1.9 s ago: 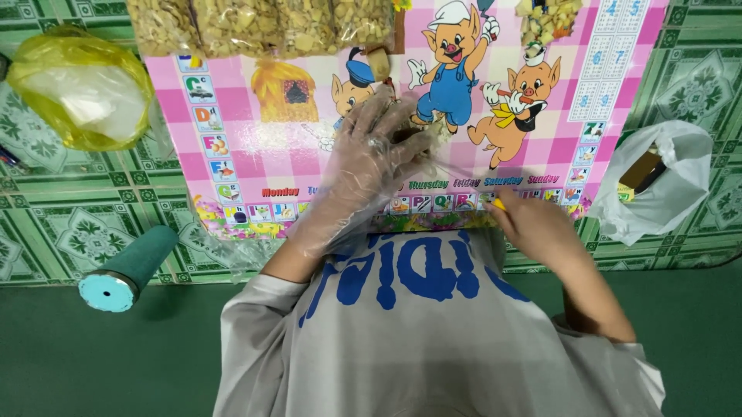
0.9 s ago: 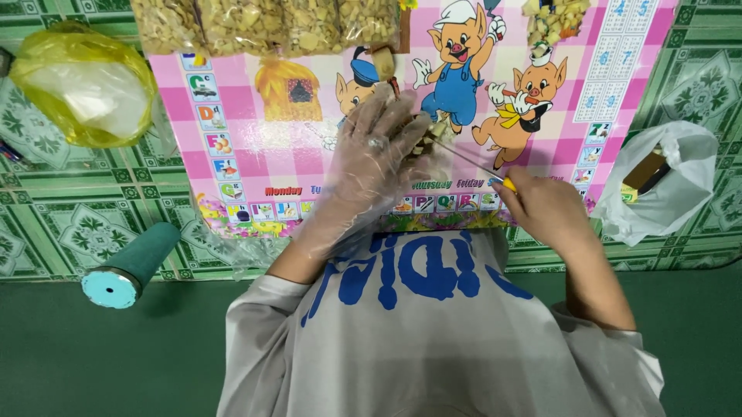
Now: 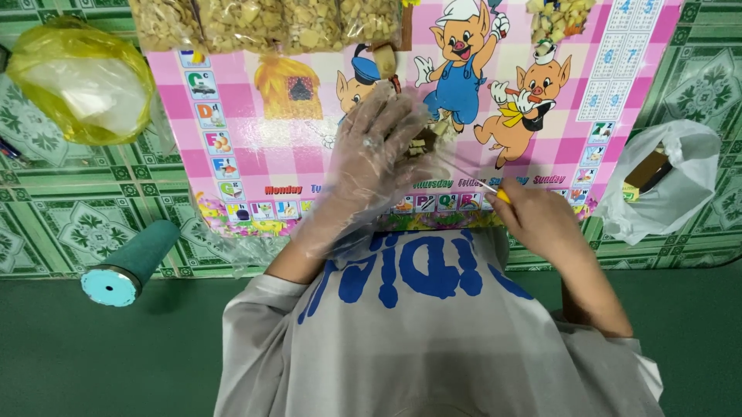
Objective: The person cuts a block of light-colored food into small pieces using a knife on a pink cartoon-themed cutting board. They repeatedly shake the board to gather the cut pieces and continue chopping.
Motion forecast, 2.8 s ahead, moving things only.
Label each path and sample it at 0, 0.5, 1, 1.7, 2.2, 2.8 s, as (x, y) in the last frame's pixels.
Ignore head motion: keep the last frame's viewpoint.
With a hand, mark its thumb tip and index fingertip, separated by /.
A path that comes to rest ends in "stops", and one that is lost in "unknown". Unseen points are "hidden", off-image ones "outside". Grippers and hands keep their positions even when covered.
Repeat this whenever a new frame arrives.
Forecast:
left hand: (436, 180)/(435, 125) (436, 178)/(434, 125) (441, 157)/(431, 129) (445, 151)/(433, 132) (445, 162)/(439, 124) (445, 152)/(434, 125)

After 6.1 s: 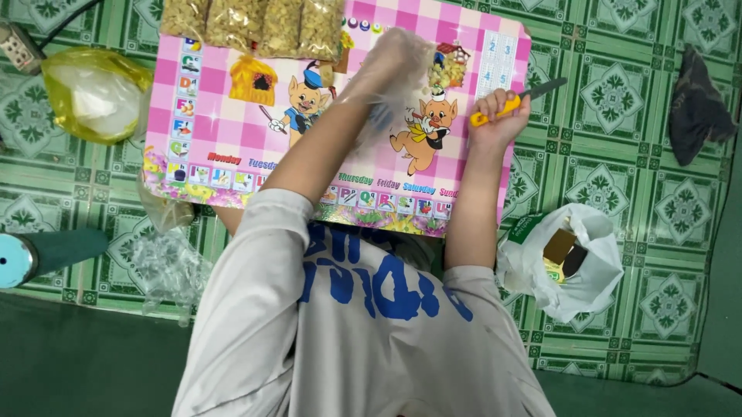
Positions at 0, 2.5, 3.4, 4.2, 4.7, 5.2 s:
knife with yellow handle: (517, 101) (537, 103) (531, 114) (545, 105) (574, 113) (571, 129)
left hand: (424, 48)/(417, 68) (472, 31)/(467, 46) (479, 75)/(482, 47) (362, 137)/(380, 115) (143, 64)/(123, 35) (13, 75)/(53, 64)
right hand: (529, 97)/(515, 101) (546, 101)/(534, 104) (541, 110)/(529, 114) (562, 102)/(546, 104) (580, 106)/(569, 113) (577, 120)/(569, 119)

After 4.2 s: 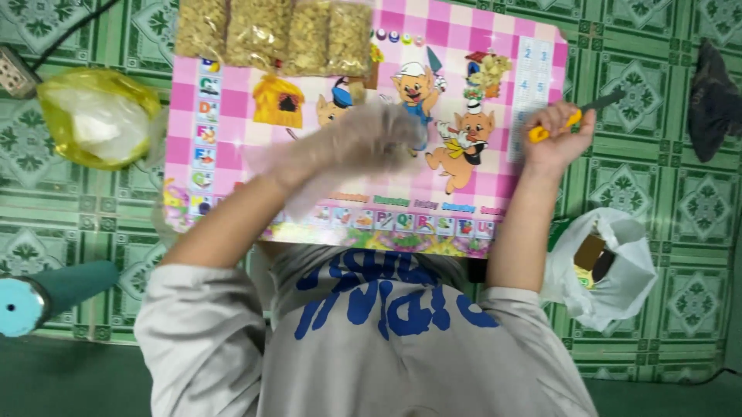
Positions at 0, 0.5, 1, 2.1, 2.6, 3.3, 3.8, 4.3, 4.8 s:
knife with yellow handle: (579, 114) (607, 121) (600, 136) (588, 290) (639, 272) (483, 182) (458, 169) (452, 156) (446, 155)
dark-skinned block of pale food: (378, 152) (378, 152) (378, 152) (378, 152) (378, 152) (380, 141) (382, 134) hidden hidden
left hand: (408, 161)/(426, 138) (183, 99)/(162, 69) (47, 124)/(82, 102) outside outside (394, 135)/(384, 123) (398, 132)/(396, 110) (379, 150)/(393, 115) (376, 156)/(394, 119)
right hand: (596, 111)/(579, 113) (613, 114)/(602, 121) (606, 126)/(599, 125) (578, 281)/(569, 283) (626, 258)/(617, 266) (481, 186)/(494, 186) (458, 168)/(471, 166) (452, 155)/(463, 143) (446, 156)/(463, 145)

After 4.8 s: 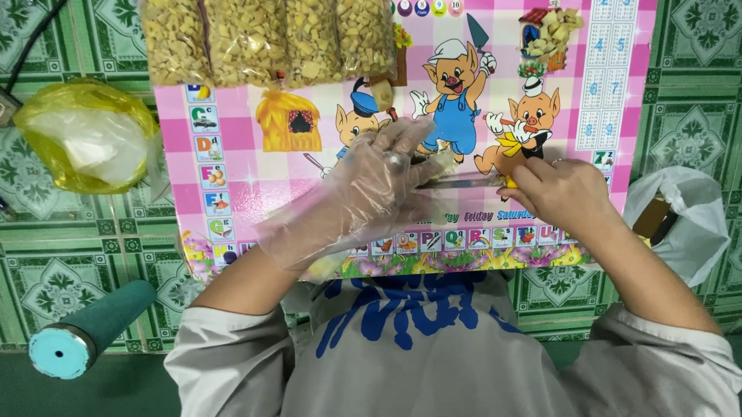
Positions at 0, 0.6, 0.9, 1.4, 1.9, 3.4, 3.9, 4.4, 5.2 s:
knife with yellow handle: (502, 181) (498, 182) (496, 178) (519, 194) (531, 202) (553, 203) (546, 204) (497, 227) (475, 224)
left hand: (425, 211)/(442, 158) (425, 207)/(435, 159) (439, 189)/(445, 152) (439, 183)/(434, 165) (439, 193)/(447, 143) (403, 168)/(414, 156) (431, 181)/(433, 145) (440, 179)/(428, 154) (429, 229)/(435, 138)
right hand: (502, 181)/(524, 168) (498, 186)/(507, 171) (497, 185)/(505, 167) (521, 199)/(554, 194) (530, 203)/(564, 199) (551, 203)/(579, 210) (544, 206)/(569, 208) (493, 235)/(498, 232) (474, 228)/(483, 233)

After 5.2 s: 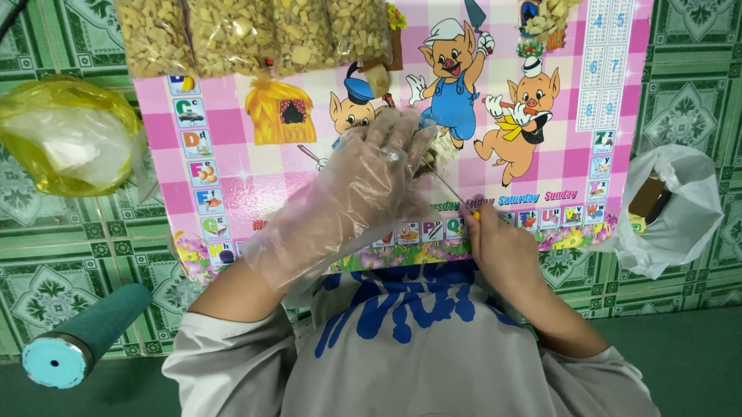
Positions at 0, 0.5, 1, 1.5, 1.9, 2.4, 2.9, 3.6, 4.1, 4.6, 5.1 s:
knife with yellow handle: (471, 210) (469, 205) (475, 213) (470, 210) (472, 205) (474, 203) (477, 209) (497, 216) (486, 205) stops
dark-skinned block of pale food: (424, 163) (423, 163) hidden hidden hidden hidden hidden hidden (442, 174) (442, 174) hidden
left hand: (425, 218)/(428, 122) (430, 201)/(427, 118) (474, 186)/(490, 135) (440, 75)/(485, 76) (437, 115)/(476, 74) (444, 114)/(475, 80) (469, 161)/(483, 121) (443, 172)/(438, 151) (450, 158)/(463, 134) (433, 130)/(438, 107) (485, 113)/(512, 65)
right hand: (470, 214)/(479, 218) (465, 211)/(483, 217) (469, 218)/(487, 218) (467, 215)/(485, 206) (467, 210)/(494, 210) (471, 211)/(490, 197) (472, 216)/(491, 205) (497, 228)/(516, 231) (485, 215)/(500, 214) (483, 210)/(498, 213) (481, 209)/(500, 205)

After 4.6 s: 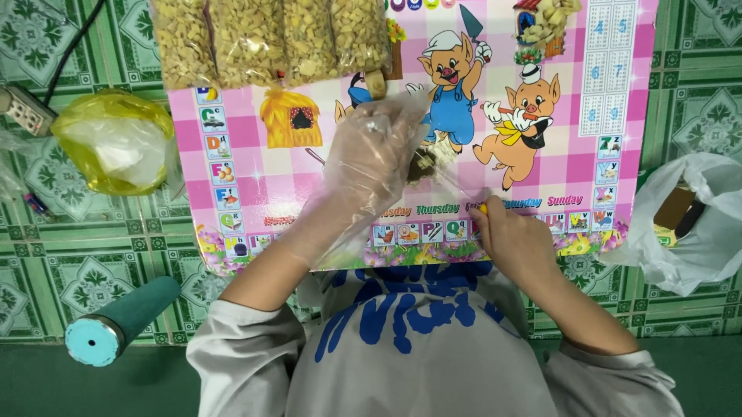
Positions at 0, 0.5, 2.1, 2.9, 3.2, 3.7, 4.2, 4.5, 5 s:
knife with yellow handle: (478, 205) (478, 207) (478, 207) (618, 161) (653, 159) (683, 148) (680, 139) (669, 137) (661, 145)
left hand: (414, 129)/(419, 109) (456, 111)/(475, 67) (438, 187)/(450, 150) (407, 162)/(427, 157) (406, 189)/(416, 174) (418, 167)/(387, 192) (435, 147)/(427, 150) (459, 100)/(463, 107) outside/(527, 15)
right hand: (476, 210)/(493, 215) (475, 210)/(496, 207) (473, 215)/(496, 214) (633, 165)/(595, 175) (671, 164)/(626, 170) (712, 153)/(656, 157) (709, 142)/(654, 147) (695, 138)/(642, 144) (682, 150)/(637, 152)

